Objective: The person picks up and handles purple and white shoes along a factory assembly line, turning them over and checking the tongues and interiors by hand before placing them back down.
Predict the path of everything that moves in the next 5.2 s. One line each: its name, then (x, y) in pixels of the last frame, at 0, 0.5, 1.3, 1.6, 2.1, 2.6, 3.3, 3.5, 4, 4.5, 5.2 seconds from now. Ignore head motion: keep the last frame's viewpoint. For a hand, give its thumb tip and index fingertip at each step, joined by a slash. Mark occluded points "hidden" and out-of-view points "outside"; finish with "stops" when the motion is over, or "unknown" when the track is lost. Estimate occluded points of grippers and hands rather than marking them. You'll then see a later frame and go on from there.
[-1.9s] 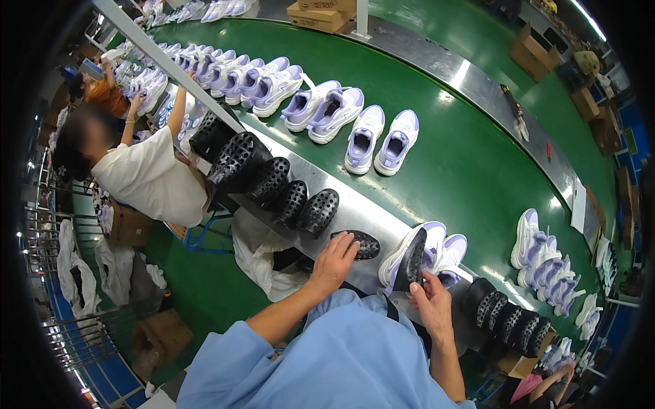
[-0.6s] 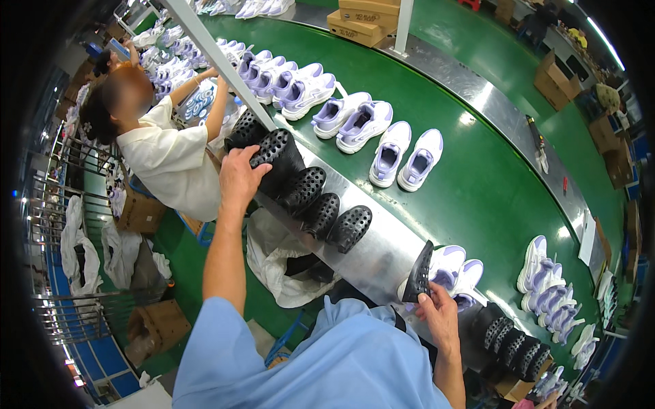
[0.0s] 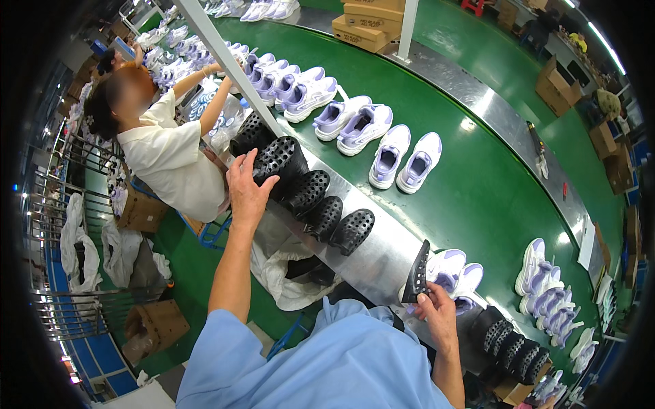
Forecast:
black perforated shoe insert: (418, 272) (417, 271) (423, 281) (447, 310) (449, 298) (439, 285) (447, 286) (442, 287) (489, 220) (465, 215) (465, 215)
white and purple sneaker: (441, 273) (441, 273) (441, 273) (441, 273) (432, 274) (428, 271) (439, 272) (433, 268) (474, 213) (452, 206) (452, 206)
white and purple sneaker: (465, 287) (465, 287) (465, 287) (465, 287) (465, 287) (465, 287) (464, 292) (457, 283) (497, 240) (473, 223) (473, 223)
left hand: (273, 179)/(253, 149) (269, 191)/(237, 159) (407, 269)/(409, 243) (431, 295)/(440, 275) (438, 284)/(441, 281) (431, 275)/(442, 256) (406, 307)/(427, 300) (408, 317)/(430, 304) (463, 261)/(473, 247) (279, 233)/(273, 236) (311, 224)/(289, 209)
right hand: (419, 296)/(421, 283) (420, 294)/(421, 282) (407, 308)/(407, 288) (419, 325)/(421, 328) (425, 298)/(436, 302) (423, 294)/(436, 289) (452, 314)/(464, 311) (433, 309)/(444, 303) (513, 284)/(524, 277) (463, 247)/(476, 228) (322, 184)/(338, 165)

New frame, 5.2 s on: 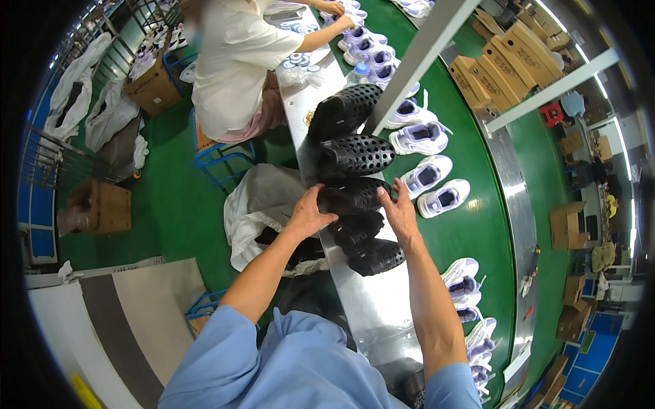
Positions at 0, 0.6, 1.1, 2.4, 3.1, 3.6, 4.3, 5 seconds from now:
black perforated shoe insert: (360, 154) (360, 154) (353, 150) (370, 169) stops
white and purple sneaker: (458, 276) (458, 276) (458, 276) (458, 276) (442, 213) (420, 193) stops
white and purple sneaker: (466, 296) (466, 296) (466, 296) (466, 296) (446, 239) (434, 218) stops
white and purple sneaker: (480, 335) (480, 335) (480, 335) (480, 335) (480, 335) (444, 345) (437, 357) (446, 362)
white and purple sneaker: (479, 367) (479, 367) (479, 367) (479, 367) (470, 349) (425, 346) (409, 343) (408, 350)
black perforated shoe insert: hidden hidden hidden hidden outside outside (419, 408) (407, 367)
left hand: (334, 215)/(322, 187) (319, 193)/(310, 168) (341, 183)/(323, 174) (398, 323)/(422, 315) (427, 265)/(439, 252) (432, 320)/(454, 306) (411, 339)/(415, 332) (410, 347)/(412, 342)
right hand: (379, 190)/(395, 180) (368, 189)/(388, 159) (362, 163)/(373, 134) (384, 345)/(388, 339) (448, 345)/(463, 343) (401, 341)/(406, 342) outside (401, 377)/(393, 383)

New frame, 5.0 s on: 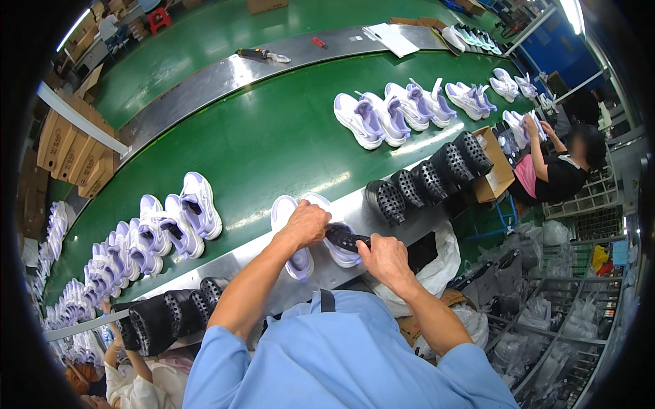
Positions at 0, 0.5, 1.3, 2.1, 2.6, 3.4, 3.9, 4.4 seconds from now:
white and purple sneaker: (332, 229) (340, 220) (340, 217) stops
black perforated shoe insert: (345, 238) (344, 223) (348, 221) hidden hidden hidden hidden hidden
black perforated shoe insert: hidden hidden hidden (272, 260) (330, 261) (322, 244) hidden hidden
left hand: (327, 228)/(320, 226) (339, 234)/(329, 211) (307, 264)/(294, 249) (289, 296)/(265, 286) (324, 241)/(318, 232) (318, 231)/(317, 227) (305, 252)/(291, 239) (317, 249)/(314, 241)
right hand: (358, 246)/(372, 248) (347, 235)/(359, 228) (352, 232)/(370, 225) (278, 269)/(275, 265) (330, 282)/(353, 266) (323, 251)/(331, 247) (322, 243)/(311, 236) (319, 219)/(314, 220)

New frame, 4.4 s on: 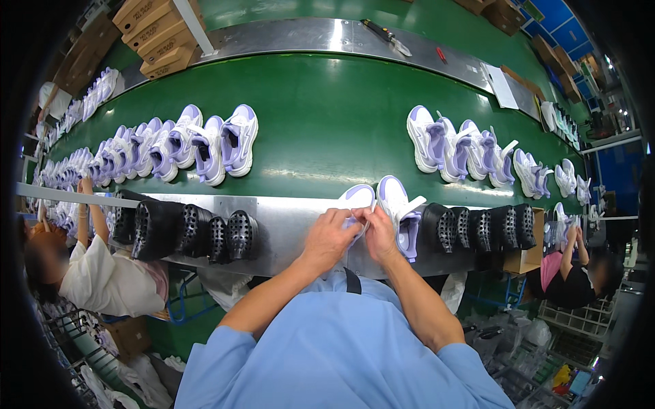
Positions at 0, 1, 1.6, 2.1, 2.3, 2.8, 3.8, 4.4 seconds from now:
white and purple sneaker: (352, 213) (340, 248) (344, 263) (339, 262) (331, 223) (321, 214) (341, 216) (335, 218)
left hand: (350, 239)/(352, 230) (313, 261)/(317, 239) (312, 257)/(331, 238) (308, 252)/(321, 235) (309, 252)/(305, 231) (315, 237)/(310, 221) (335, 251)/(314, 223) (367, 241)/(362, 232)
right hand: (365, 211)/(359, 210) (350, 235)/(352, 238) (344, 257)/(346, 257) (327, 251)/(330, 243) (339, 230)/(344, 225) (331, 236)/(332, 230) (358, 245)/(361, 242) (401, 239)/(415, 232)

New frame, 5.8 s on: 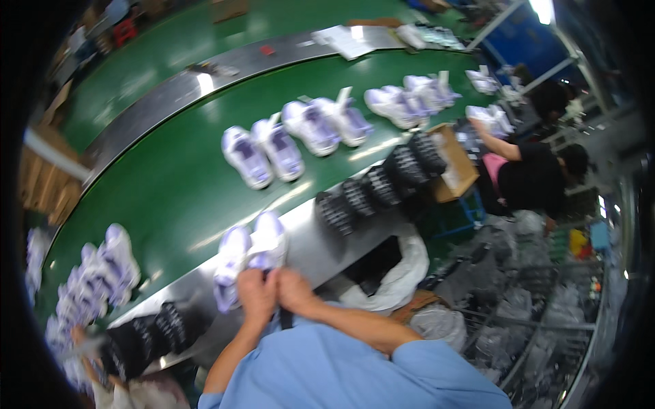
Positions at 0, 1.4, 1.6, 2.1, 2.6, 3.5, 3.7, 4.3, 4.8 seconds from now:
white and purple sneaker: (231, 267) (231, 267) (231, 267) (231, 267) (231, 267) (237, 263) (226, 270) (153, 222) (147, 237)
white and purple sneaker: (267, 245) (277, 255) (278, 256) (277, 256) (283, 254) (275, 256) (251, 253) (180, 216) (170, 223)
left hand: (275, 273)/(264, 279) (266, 271)/(267, 279) (264, 271)/(263, 279) (269, 276)/(268, 279) (277, 278)/(275, 274) (246, 307)/(247, 294) (267, 302)/(264, 280) (184, 248)/(175, 230) (257, 207)/(253, 179)
right hand: (272, 280)/(276, 279) (278, 266)/(285, 274) (278, 269)/(285, 275) (284, 277)/(296, 275) (294, 278)/(300, 269) (284, 273)/(290, 269) (267, 267)/(270, 259) (319, 171)/(317, 145) (313, 164)/(312, 143)

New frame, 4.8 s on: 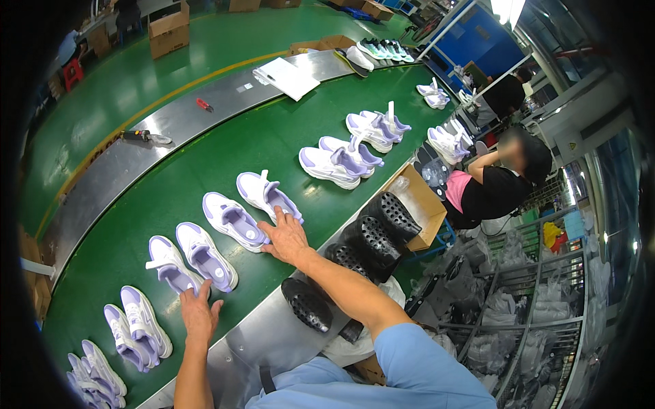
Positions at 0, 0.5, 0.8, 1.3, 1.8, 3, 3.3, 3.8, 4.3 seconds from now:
white and purple sneaker: (174, 266) (174, 275) (192, 339) (219, 381) (219, 381) (219, 381) (219, 381) (215, 373) (232, 348)
white and purple sneaker: (207, 257) (203, 265) (219, 327) (243, 354) (252, 345) (262, 336) (268, 328) (260, 330) (257, 341)
white and purple sneaker: (234, 222) (239, 205) (263, 181) stops
white and purple sneaker: (269, 198) (274, 191) (298, 188) stops
black perforated shoe insert: hidden hidden hidden (353, 258) (353, 258) (279, 333) (277, 329) (274, 331) hidden
left hand: (219, 306)/(206, 280) (215, 298)/(208, 287) (244, 357)/(234, 348) (233, 337)/(229, 337) (248, 334)/(245, 339) (279, 333)/(269, 327) (280, 345)/(252, 324) (247, 385)/(229, 379) outside
right hand: (265, 247)/(260, 223) (268, 224)/(271, 215) (253, 276)/(264, 264) (257, 350)/(259, 344) (272, 347)/(274, 338) (280, 352)/(288, 344) (283, 339)/(290, 328) (275, 334)/(278, 324) (281, 358)/(290, 351)

